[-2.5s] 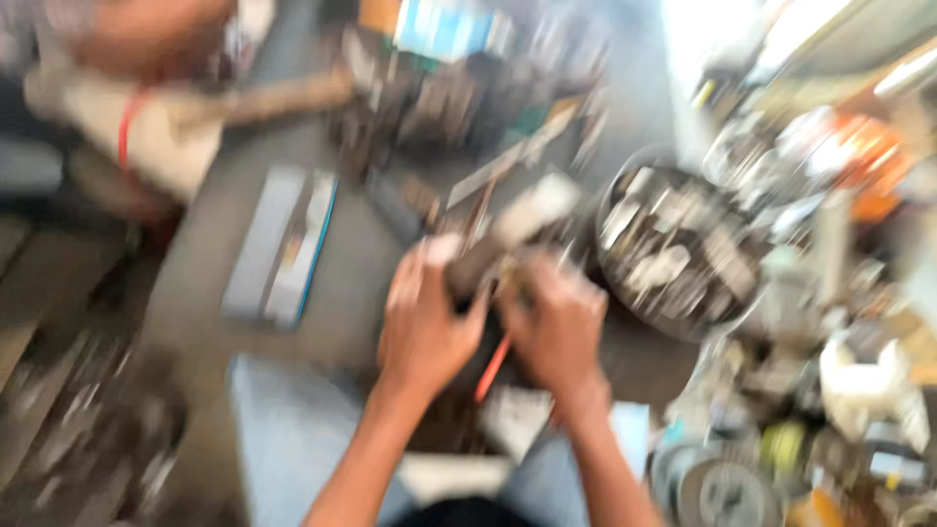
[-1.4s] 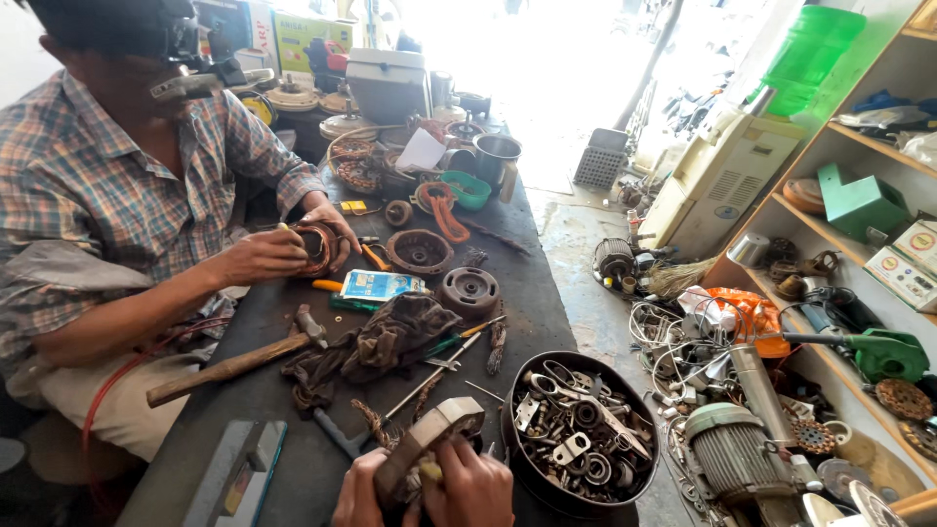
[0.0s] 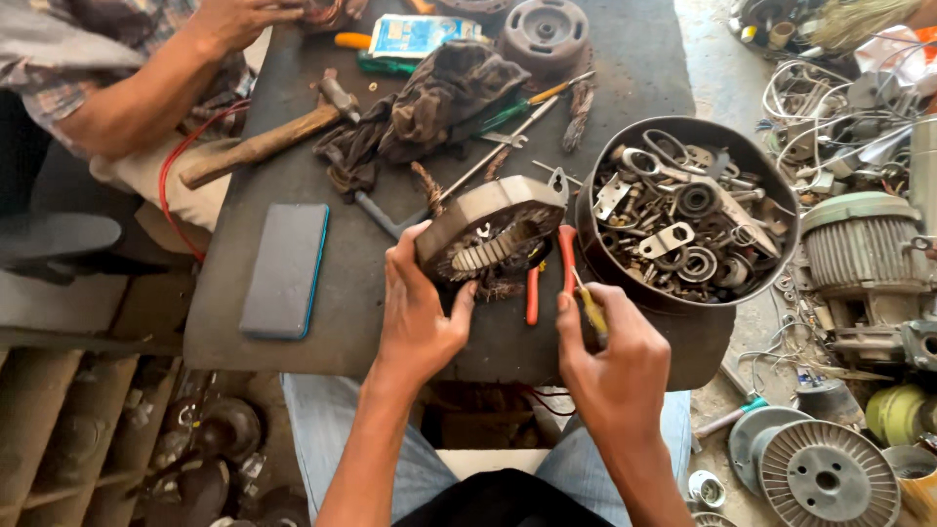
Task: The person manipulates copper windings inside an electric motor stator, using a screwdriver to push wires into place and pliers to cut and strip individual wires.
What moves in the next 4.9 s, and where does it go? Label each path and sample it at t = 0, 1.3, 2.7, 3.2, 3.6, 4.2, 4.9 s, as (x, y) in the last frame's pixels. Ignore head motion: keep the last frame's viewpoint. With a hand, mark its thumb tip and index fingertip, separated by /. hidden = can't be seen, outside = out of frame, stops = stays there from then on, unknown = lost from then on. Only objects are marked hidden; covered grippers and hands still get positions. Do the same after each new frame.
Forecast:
grey metal motor stator: (490, 231) (498, 229) (490, 221) (496, 217) (485, 211) (488, 218) (488, 224)
small yellow-handled screwdriver: (591, 310) (503, 308) (505, 273) (495, 234) (496, 235) (497, 238) (497, 291)
right hand: (564, 297)/(583, 286) (486, 299)/(492, 285) (486, 261)/(494, 251) (490, 235)/(506, 233) (497, 224)/(517, 231) (489, 238)/(502, 237) (480, 283)/(498, 260)

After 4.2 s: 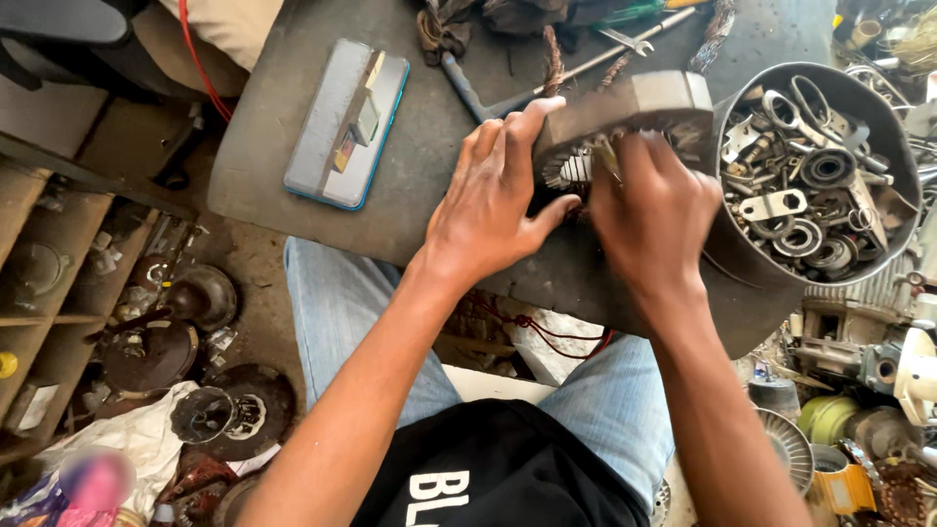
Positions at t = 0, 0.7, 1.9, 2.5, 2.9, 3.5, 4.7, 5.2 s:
small yellow-handled screwdriver: (609, 158) (591, 221) (624, 234) (602, 192) (578, 183) (602, 182) (609, 227) (607, 234)
left hand: (570, 204)/(547, 99) (557, 200)/(543, 99) (563, 197)/(539, 97) (548, 199)/(543, 97) (523, 198)/(543, 96) (546, 208)/(544, 96) (556, 204)/(536, 98) (552, 191)/(531, 106)
right hand: (599, 156)/(615, 158) (574, 207)/(603, 185) (601, 213)/(612, 197) (567, 204)/(591, 192) (563, 191)/(588, 187) (582, 172)/(595, 164) (593, 220)/(605, 203) (592, 229)/(602, 208)

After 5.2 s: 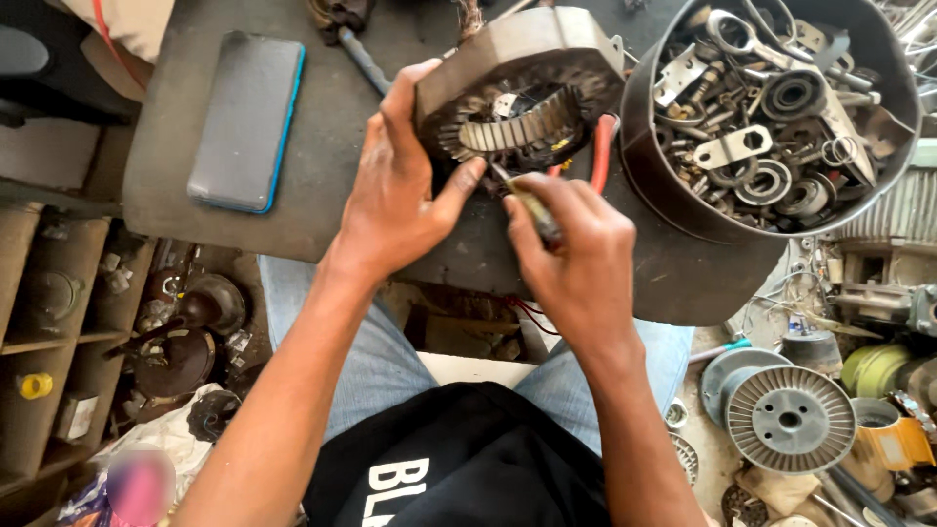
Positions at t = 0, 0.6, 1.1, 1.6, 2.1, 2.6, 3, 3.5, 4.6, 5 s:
small yellow-handled screwdriver: (530, 206) (537, 212) (563, 211) (522, 207) (520, 210) (520, 210) (553, 185) (503, 158) (494, 204) (530, 231)
left hand: (476, 164)/(416, 71) (480, 173)/(420, 75) (486, 180)/(420, 64) (486, 182)/(424, 65) (484, 182)/(426, 74) (481, 182)/(427, 63) (482, 184)/(421, 62) (478, 183)/(423, 59) (468, 171)/(415, 67) (484, 174)/(414, 62)
right hand: (512, 203)/(521, 177) (520, 217)/(525, 187) (544, 205)/(554, 182) (503, 197)/(509, 174) (502, 192)/(507, 175) (502, 194)/(507, 178) (533, 164)/(547, 141) (488, 157)/(504, 140) (484, 187)/(491, 167) (504, 221)/(528, 202)

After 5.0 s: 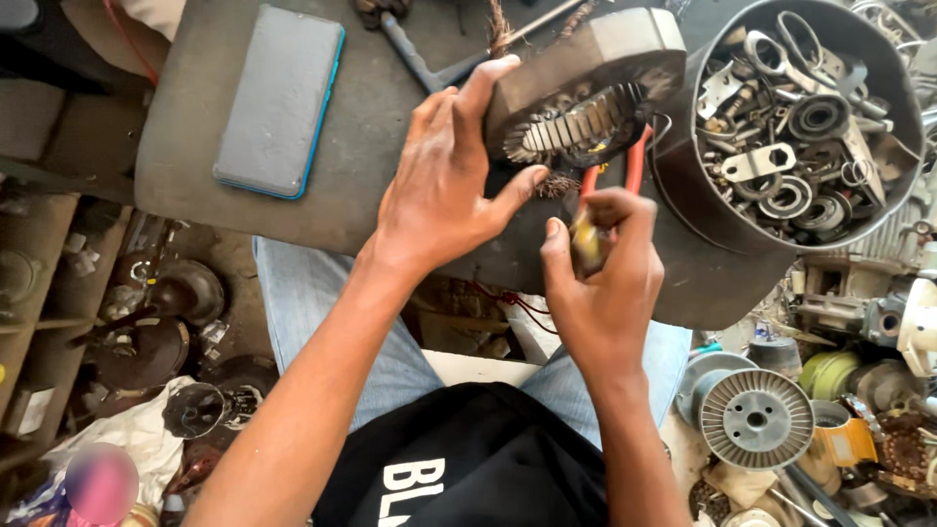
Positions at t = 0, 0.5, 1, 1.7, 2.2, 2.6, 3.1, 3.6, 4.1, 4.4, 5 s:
grey metal motor stator: (584, 89) (592, 94) (586, 93) (569, 116) (568, 114) (567, 107) stops
small yellow-handled screwdriver: (584, 234) (561, 214) (565, 216) (574, 204) (582, 211) (580, 212) (590, 201) (586, 207) (572, 195) (618, 187) (594, 170)
left hand: (538, 176)/(496, 60) (533, 182)/(510, 64) (535, 177)/(503, 90) (555, 180)/(530, 133) (548, 185)/(521, 128) (544, 185)/(517, 131) (548, 183)/(526, 133) (544, 182)/(522, 134) stops
right hand: (557, 223)/(584, 206) (551, 214)/(560, 184) (552, 198)/(559, 176) (568, 192)/(580, 174) (572, 196)/(583, 171) (569, 193)/(575, 173) (581, 184)/(593, 165) (573, 186)/(577, 167) (569, 186)/(589, 156) (595, 180)/(619, 150) (549, 139)/(560, 120)

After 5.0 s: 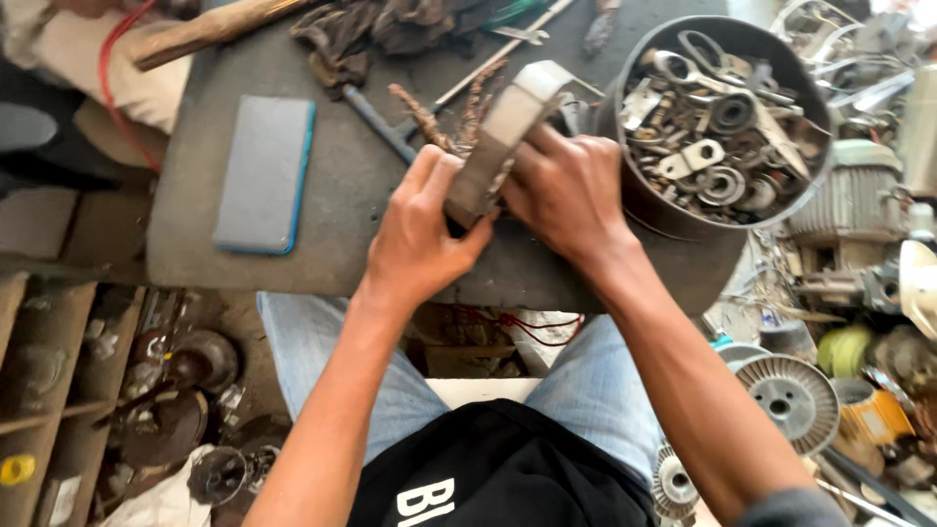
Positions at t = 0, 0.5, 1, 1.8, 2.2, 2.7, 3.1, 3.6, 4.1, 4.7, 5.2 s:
grey metal motor stator: (508, 141) (522, 148) (516, 157) (486, 160) (503, 146) (520, 149) (520, 152) (517, 161) (501, 175) (510, 159) (519, 161)
small yellow-handled screwdriver: (539, 195) (519, 186) (523, 269) (536, 256) (539, 240) (537, 234) (597, 194) (508, 216) (511, 205) (516, 191) (535, 274)
left hand: (489, 210)/(469, 172) (488, 213)/(467, 146) (487, 216)/(471, 171) (488, 223)/(465, 144) (495, 210)/(455, 120) (500, 218)/(491, 159) (495, 221)/(487, 160) (488, 232)/(484, 165) (480, 222)/(478, 172) (479, 218)/(472, 150) (494, 228)/(486, 173)
right hand: (500, 174)/(506, 156) (524, 190)/(527, 167) (521, 271)/(524, 228) (523, 271)/(555, 230) (531, 248)/(538, 226) (532, 239)/(538, 214) (593, 214)/(598, 181) (508, 237)/(523, 214) (511, 199)/(531, 183) (520, 201)/(528, 186) (536, 279)/(538, 227)

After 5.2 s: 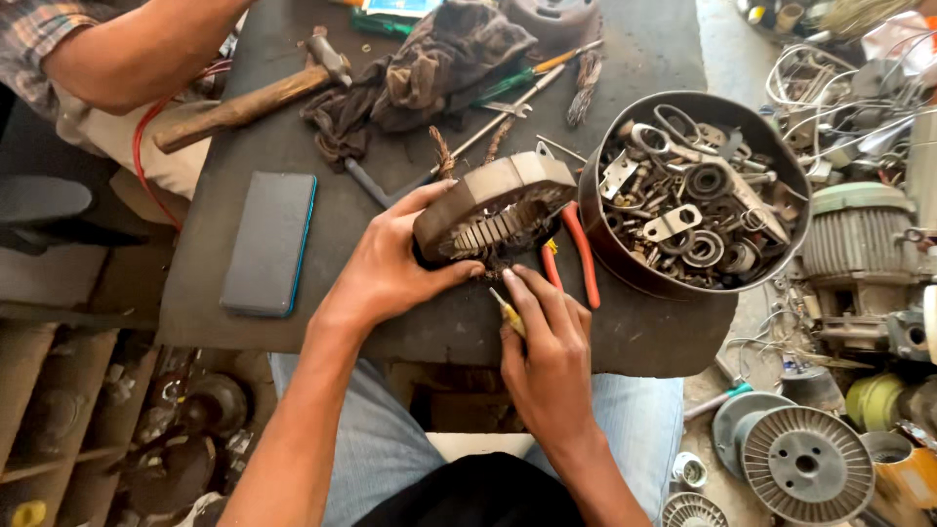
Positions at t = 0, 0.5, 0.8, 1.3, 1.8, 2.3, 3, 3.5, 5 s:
small yellow-handled screwdriver: (509, 313) (532, 296) (521, 290) (523, 280) (497, 262) (521, 295) (516, 295) (511, 285) (541, 287)
left hand: (472, 272)/(464, 222) (478, 271)/(467, 226) (492, 274)/(474, 221) (490, 269)/(464, 215) (481, 260)/(465, 217) (479, 265)/(467, 221) (479, 266)/(466, 221) (479, 266)/(463, 219) (471, 268)/(454, 209)
right hand: (511, 318)/(510, 271) (519, 291)/(531, 276) (509, 284)/(513, 266) (506, 271)/(509, 257) (498, 284)/(498, 262) (509, 277)/(512, 264) (509, 285)/(511, 275) (512, 277)/(511, 269) (513, 285)/(530, 269)

